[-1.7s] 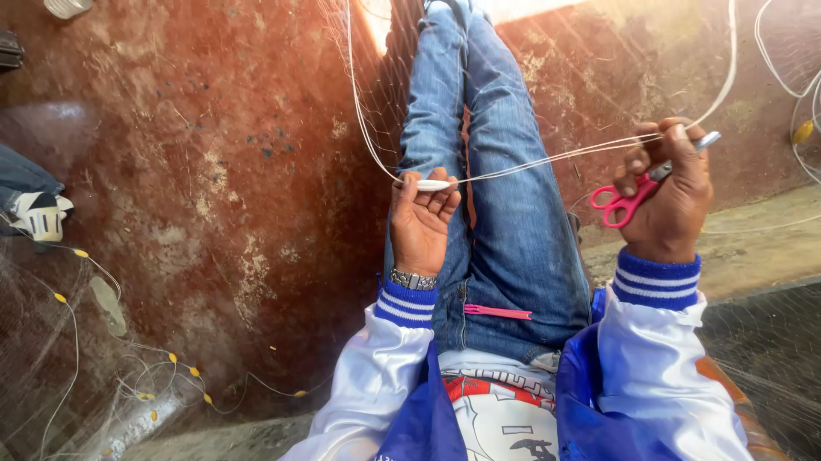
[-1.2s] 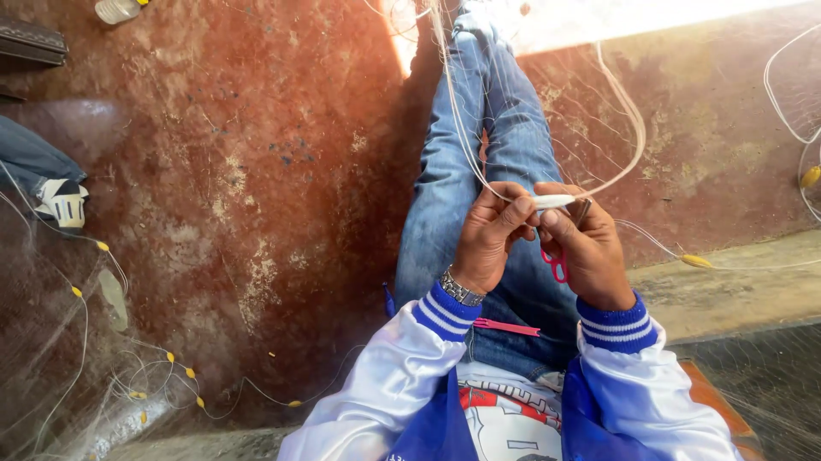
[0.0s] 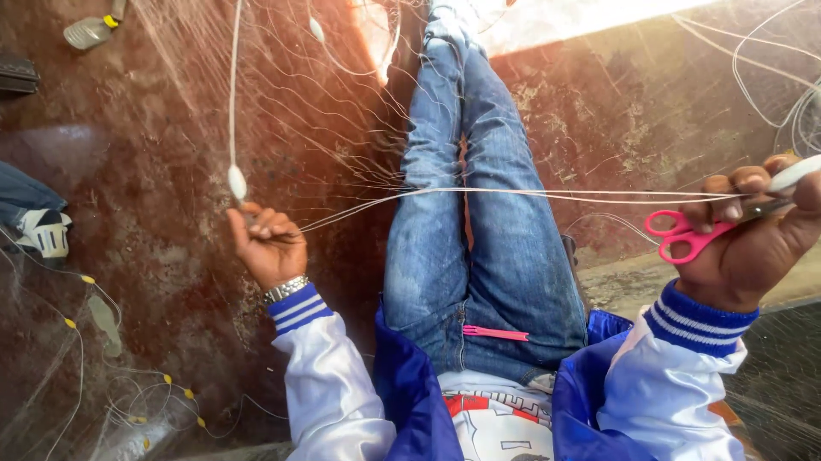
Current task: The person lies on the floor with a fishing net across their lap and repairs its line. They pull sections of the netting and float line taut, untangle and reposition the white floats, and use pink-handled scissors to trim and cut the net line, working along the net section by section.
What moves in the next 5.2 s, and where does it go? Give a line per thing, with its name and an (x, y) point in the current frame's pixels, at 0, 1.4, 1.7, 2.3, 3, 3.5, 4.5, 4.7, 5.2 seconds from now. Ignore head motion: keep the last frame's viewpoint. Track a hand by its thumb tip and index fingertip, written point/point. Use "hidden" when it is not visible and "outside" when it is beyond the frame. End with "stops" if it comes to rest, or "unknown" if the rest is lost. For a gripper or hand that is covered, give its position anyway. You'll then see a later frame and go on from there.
pink-handled scissors: (712, 227) (766, 221) (769, 223) (534, 241) (539, 230) (650, 308) (625, 274) (628, 256) (550, 279)
fishing net with white float line: (449, 190) (455, 197) (452, 199) (406, 241) (446, 290) (427, 315) (391, 263) (389, 283) (478, 262)
left hand: (227, 214)/(242, 210) (281, 208)/(283, 198) (292, 204)/(293, 200) (362, 234)/(372, 234) (310, 248)/(361, 240) (12, 313)/(5, 278) outside (14, 385)/outside (378, 224)/(447, 211)
right hand: (820, 186)/(786, 168) (818, 168)/(820, 178) (820, 179)/outside (546, 165)/(495, 163) (558, 155)/(543, 142) (759, 297)/(732, 277) (674, 252)/(646, 236) (670, 222)/(640, 203) (563, 239)/(535, 228)

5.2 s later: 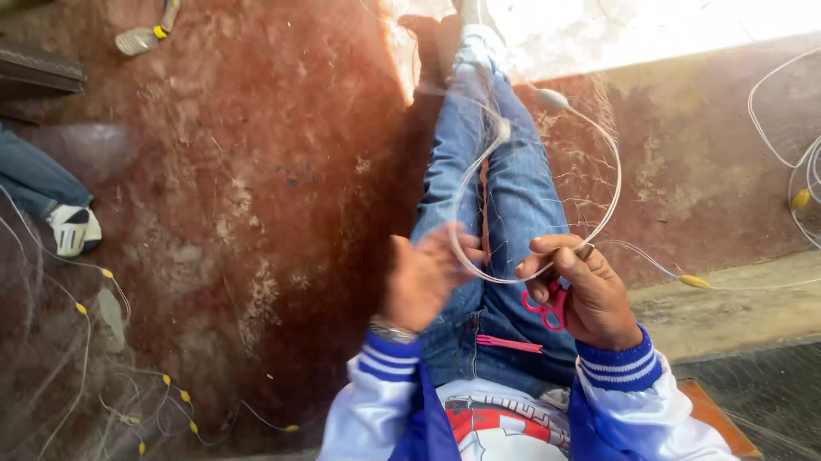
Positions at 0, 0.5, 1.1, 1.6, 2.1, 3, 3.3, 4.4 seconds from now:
pink-handled scissors: (555, 292) (565, 281) (552, 272) (537, 262) (530, 247) (527, 252) (523, 259) (529, 264)
fishing net with white float line: (485, 274) (487, 268) (467, 283) (499, 272) (501, 258) (502, 250) (496, 265) (480, 257)
left hand: (389, 235)/(455, 225) (398, 232)/(413, 236) (432, 256)/(442, 253) (464, 270)/(476, 267) (483, 272)/(495, 269) (477, 267)/(485, 256) (475, 260)/(473, 245) (458, 245)/(462, 232)
right hand: (568, 254)/(540, 242) (563, 246)/(545, 238) (564, 240)/(535, 236) (532, 260)/(527, 257) (530, 248)/(532, 246) (535, 248)/(529, 245) (519, 263)/(523, 256) (514, 262)/(515, 254)

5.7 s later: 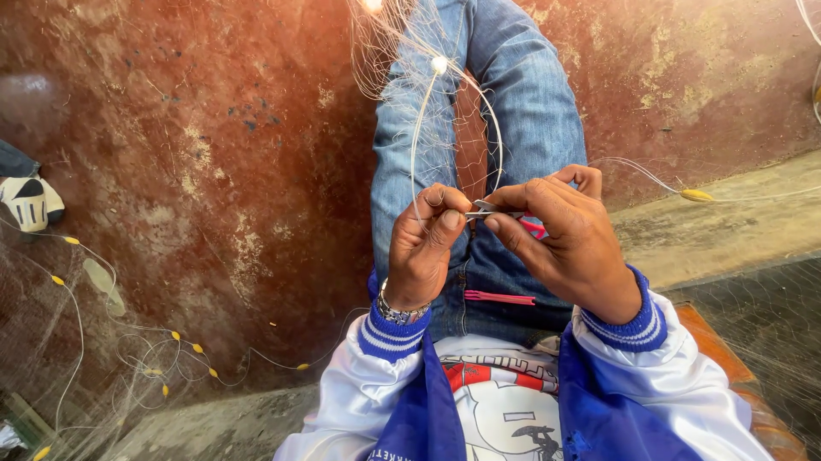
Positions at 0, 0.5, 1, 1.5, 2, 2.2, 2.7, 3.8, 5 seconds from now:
pink-handled scissors: (513, 219) (515, 217) (491, 194) (534, 217) (601, 186) (601, 182) (669, 164) (728, 161) (566, 226)
fishing net with white float line: (472, 215) (474, 222) (478, 222) (482, 224) (459, 159) (452, 168) (495, 170) (508, 163) (540, 177)
left hand: (459, 218)/(466, 206) (465, 223)/(473, 209) (455, 216)/(461, 201) (417, 198)/(421, 186) (294, 175)/(276, 158) (264, 187)/(242, 175) (338, 190)/(344, 170) (351, 187)/(367, 187) (513, 176)/(512, 167)
right hand: (488, 225)/(489, 214) (485, 223)/(484, 210) (501, 208)/(492, 195) (542, 176)/(512, 170) (645, 133)/(632, 113) (638, 126)/(624, 110) (735, 108)/(727, 94) (820, 109)/(812, 91) (556, 187)/(545, 156)

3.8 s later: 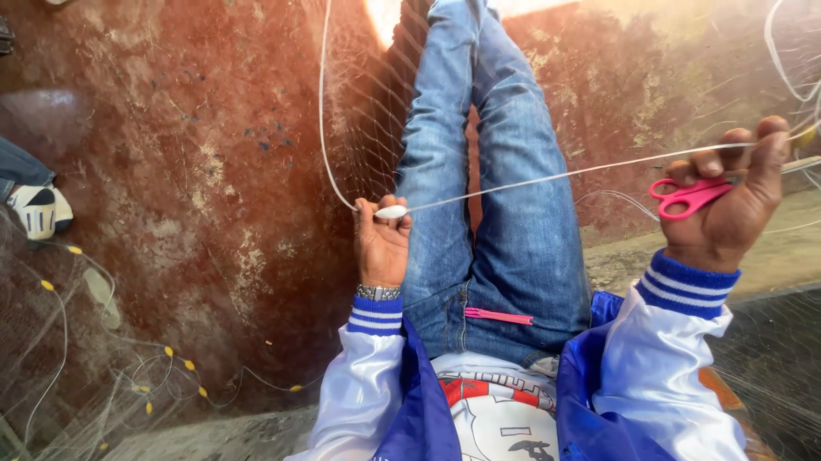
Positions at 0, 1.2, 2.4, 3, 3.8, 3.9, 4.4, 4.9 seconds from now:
pink-handled scissors: (708, 191) (560, 245) (685, 193) (552, 238) (590, 227) (593, 227) (627, 202) (611, 213)
fishing net with white float line: (507, 187) (536, 199) (507, 208) (481, 201) (448, 191) (456, 195) (478, 195) (432, 190)
left hand: (359, 205)/(374, 206) (512, 198)/(510, 190) (390, 196)/(381, 189) (435, 174)/(419, 180) (322, 177)/(313, 180) (336, 182)/(328, 182) (346, 186)/(355, 194) (370, 187)/(374, 172)
right hand: (787, 146)/(779, 131) (551, 208)/(540, 180) (727, 145)/(733, 134) (544, 195)/(524, 183) (614, 173)/(597, 174) (630, 170)/(611, 167) (663, 153)/(649, 151) (621, 170)/(636, 152)

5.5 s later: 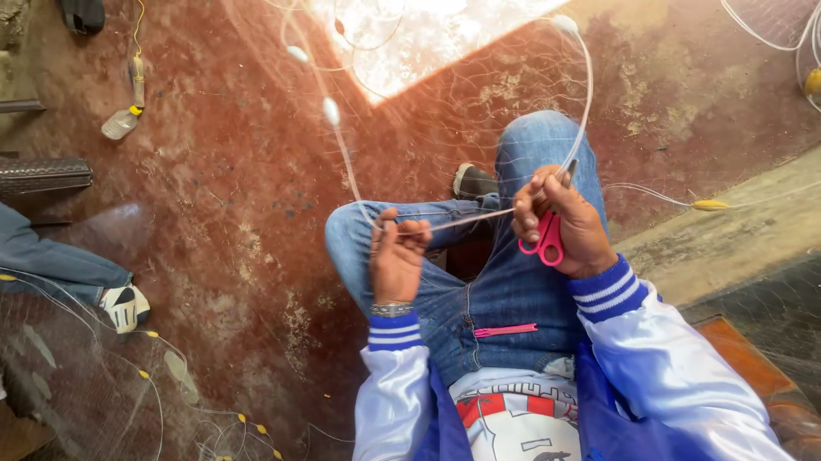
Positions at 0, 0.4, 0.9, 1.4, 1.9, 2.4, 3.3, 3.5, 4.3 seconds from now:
pink-handled scissors: (549, 228) (548, 251) (565, 274) (588, 305) (616, 266) (620, 216) (668, 189) (635, 210) (591, 274)
fishing net with white float line: (462, 220) (424, 244) (393, 288) (361, 306) (390, 258) (440, 226) (459, 206) (440, 224) (427, 247)
left hand: (387, 225)/(390, 210) (315, 232)/(301, 217) (228, 162)/(239, 144) (134, 294)/(101, 255) (194, 281)/(172, 266) (292, 264)/(285, 254) (346, 265)/(337, 259) (379, 257)/(368, 250) (277, 235)/(268, 224)
right hand: (553, 180)/(537, 181) (528, 212)/(515, 224) (594, 432)/(582, 448) (591, 290)/(572, 300) (632, 239)/(616, 242) (649, 153)/(629, 148) (705, 128)/(689, 133) (658, 139)/(626, 138) (624, 222)/(595, 233)

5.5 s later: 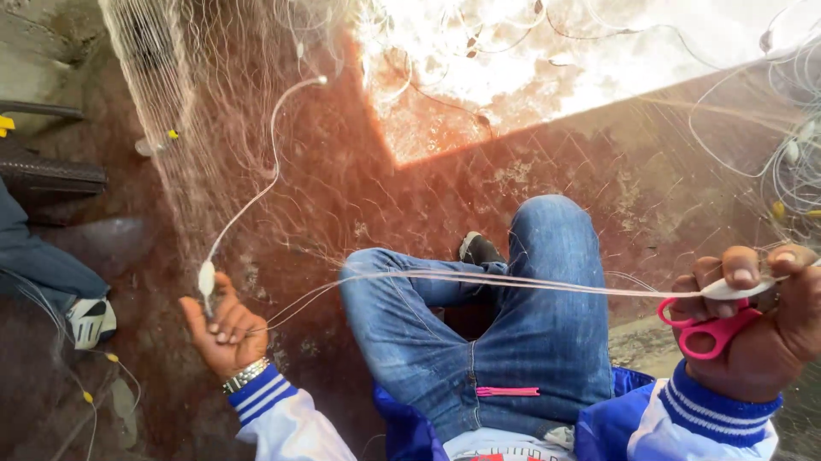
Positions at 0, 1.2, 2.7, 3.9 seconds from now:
pink-handled scissors: (729, 318) (717, 256) (692, 278) (531, 344)
fishing net with white float line: (449, 275) (478, 256) (378, 273) (463, 336)
left hand: (182, 299)/(217, 273) (289, 288)/(297, 273) (365, 278)/(373, 257) (441, 326)/(411, 311)
right hand: (813, 280)/(788, 270) (768, 211)/(764, 205) (716, 231)/(700, 218) (502, 322)/(491, 323)

